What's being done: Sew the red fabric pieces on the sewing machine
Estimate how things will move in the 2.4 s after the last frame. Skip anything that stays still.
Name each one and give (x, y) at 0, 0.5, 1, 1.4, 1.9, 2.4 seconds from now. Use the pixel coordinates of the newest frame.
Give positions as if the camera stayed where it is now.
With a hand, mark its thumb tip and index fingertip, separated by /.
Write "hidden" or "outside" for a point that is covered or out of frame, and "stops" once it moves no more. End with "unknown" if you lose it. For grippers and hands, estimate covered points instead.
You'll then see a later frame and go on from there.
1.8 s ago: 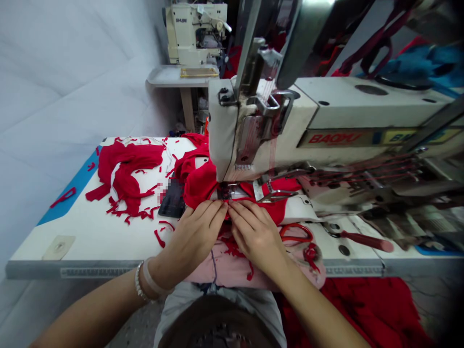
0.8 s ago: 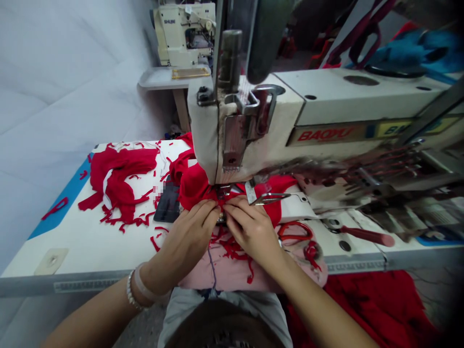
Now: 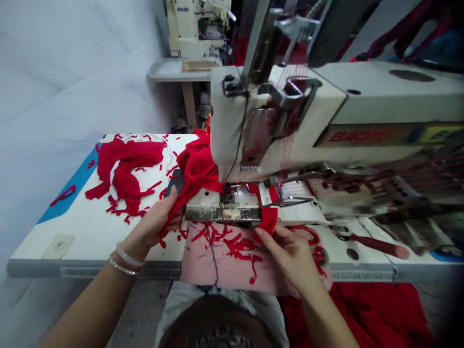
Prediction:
left hand: (180, 190)/(176, 209) (190, 196)/(200, 192) (216, 207)/(214, 213) (205, 196)/(209, 194) (216, 224)/(227, 207) (216, 221)/(228, 205)
right hand: (269, 231)/(273, 238) (228, 225)/(222, 221) (241, 223)/(234, 206) (238, 223)/(232, 208) (234, 225)/(229, 210) (237, 223)/(231, 206)

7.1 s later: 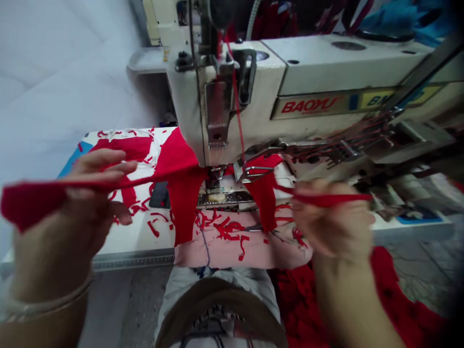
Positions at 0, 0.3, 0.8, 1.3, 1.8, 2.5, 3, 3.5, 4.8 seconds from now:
red fabric piece: (185, 176) (185, 167) (183, 169) (181, 168) (183, 169) (184, 163) (177, 158) (182, 163) (182, 162)
left hand: (98, 182)/(110, 176) (209, 199)/(219, 193) (202, 208)/(213, 192) (199, 205)/(211, 190) (202, 204)/(212, 193) (184, 193)/(171, 187) (146, 176)/(151, 174) (200, 204)/(210, 192) (203, 205)/(212, 192)
right hand: (321, 208)/(311, 202) (227, 208)/(218, 197) (225, 208)/(215, 197) (222, 204)/(214, 194) (221, 196)/(212, 189) (262, 192)/(273, 192) (215, 207)/(207, 200) (221, 200)/(218, 193) (219, 196)/(213, 188)

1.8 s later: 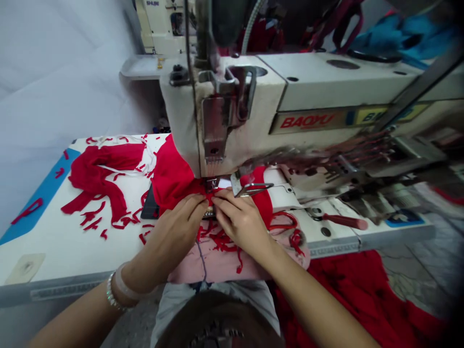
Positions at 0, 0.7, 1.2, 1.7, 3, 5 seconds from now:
red fabric piece: (178, 179) (179, 173) (171, 170) (176, 173) (177, 171) hidden
red fabric piece: (100, 169) (100, 169) (100, 169) (100, 169) (100, 169) (173, 138)
left hand: (198, 216)/(208, 203) (179, 205)/(165, 197) (137, 192)/(142, 189) (196, 216)/(206, 203) (199, 216)/(208, 202) (142, 138)/(149, 136)
right hand: (217, 207)/(208, 199) (259, 201)/(270, 201) (211, 219)/(203, 212) (218, 211)/(214, 203) (216, 207)/(209, 198) unknown

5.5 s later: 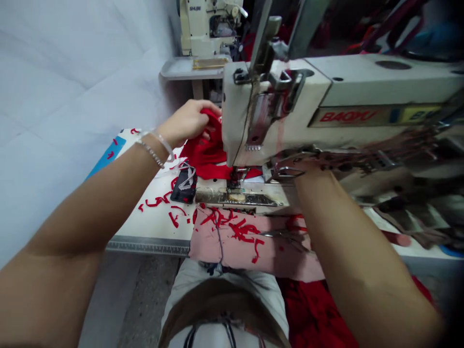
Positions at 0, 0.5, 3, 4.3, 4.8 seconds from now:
red fabric piece: (210, 138) (217, 163) (216, 169) stops
left hand: (211, 124)/(222, 122) (215, 175)/(212, 179) (158, 166)/(169, 160) (224, 203)/(233, 189) (225, 200)/(235, 192)

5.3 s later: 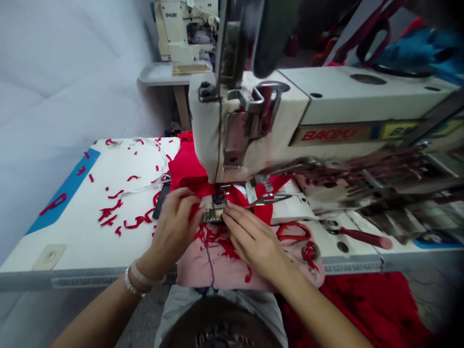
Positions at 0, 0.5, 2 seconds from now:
left hand: (200, 209)/(197, 201) (127, 196)/(137, 196) (210, 221)/(219, 205)
right hand: (237, 229)/(228, 218) (284, 227)/(289, 218) (229, 217)/(222, 203)

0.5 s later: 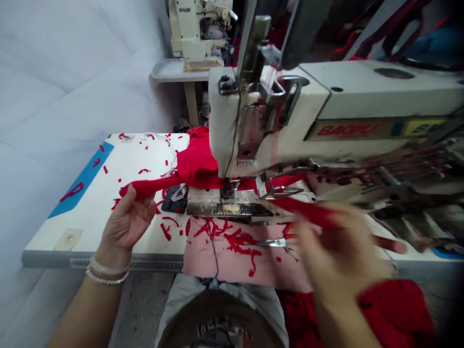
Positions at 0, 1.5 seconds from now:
left hand: (141, 186)/(150, 187) (218, 214)/(227, 200)
right hand: (292, 223)/(298, 215) (236, 212)/(230, 198)

